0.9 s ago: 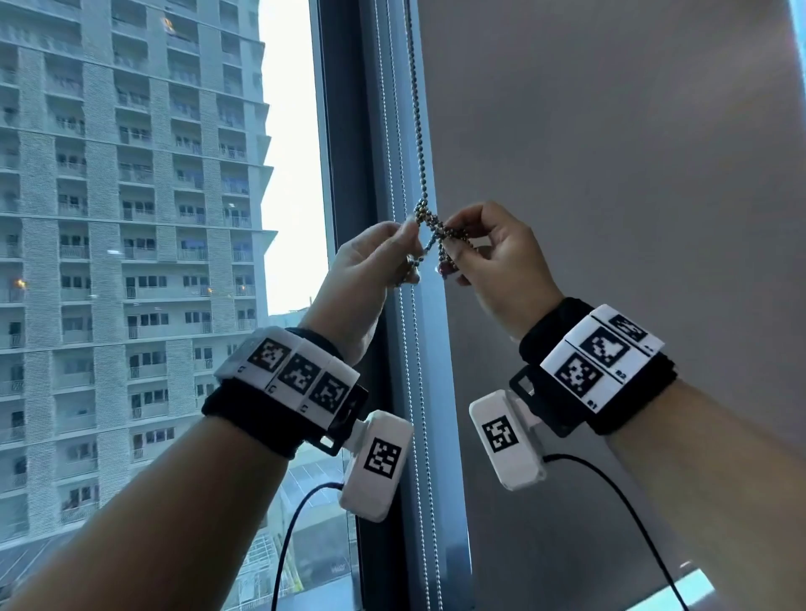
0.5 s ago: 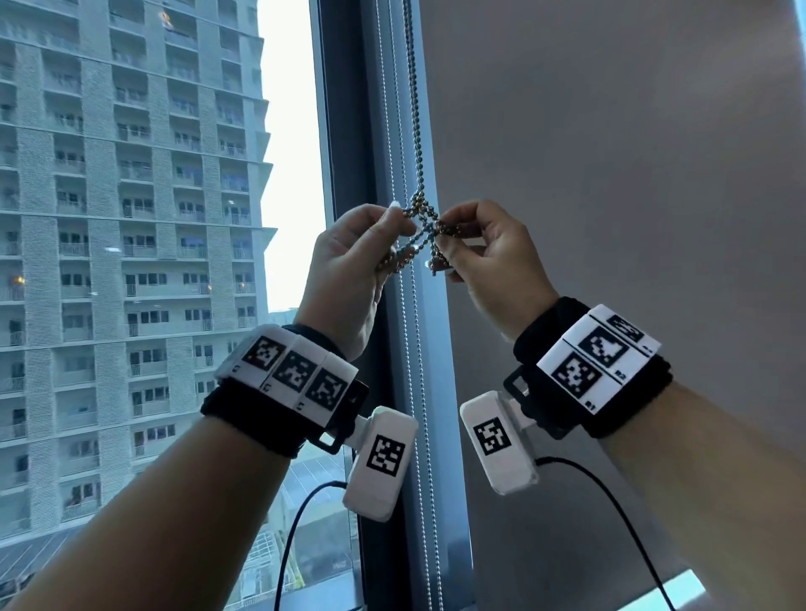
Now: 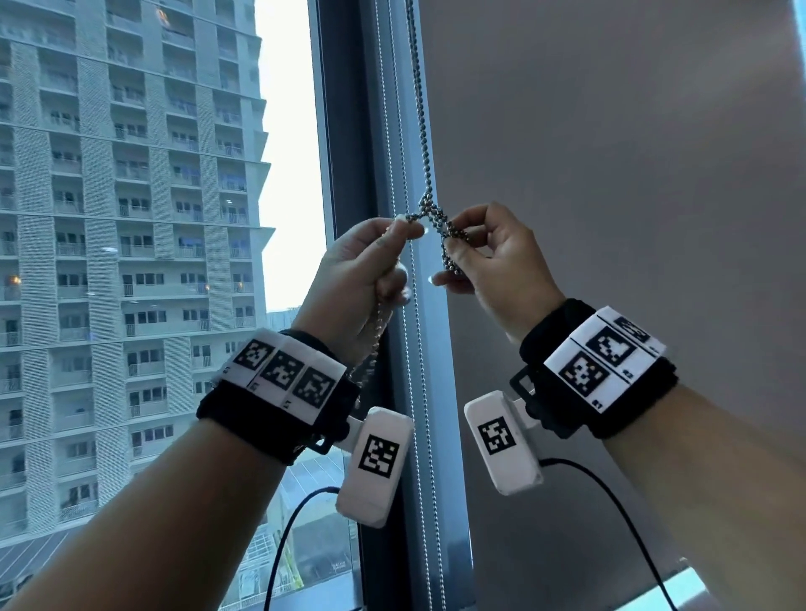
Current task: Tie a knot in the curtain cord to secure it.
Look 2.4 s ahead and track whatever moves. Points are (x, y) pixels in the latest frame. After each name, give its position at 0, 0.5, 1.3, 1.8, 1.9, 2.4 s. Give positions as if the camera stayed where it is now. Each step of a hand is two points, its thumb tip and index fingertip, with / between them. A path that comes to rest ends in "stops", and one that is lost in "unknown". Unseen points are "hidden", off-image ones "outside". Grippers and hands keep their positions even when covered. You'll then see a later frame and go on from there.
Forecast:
metal beaded curtain cord: (433, 214) (438, 255) (456, 262) (466, 262) (464, 263) (465, 270)
left hand: (401, 225)/(419, 234) (445, 316)/(450, 350) (476, 318)/(483, 341) (475, 309)/(477, 303) (475, 307)/(477, 303) (472, 323)/(438, 288)
right hand: (446, 236)/(449, 229) (446, 256)/(448, 236) (446, 248)/(440, 253) (451, 266)/(453, 242) (454, 275)/(457, 244) (456, 299)/(472, 245)

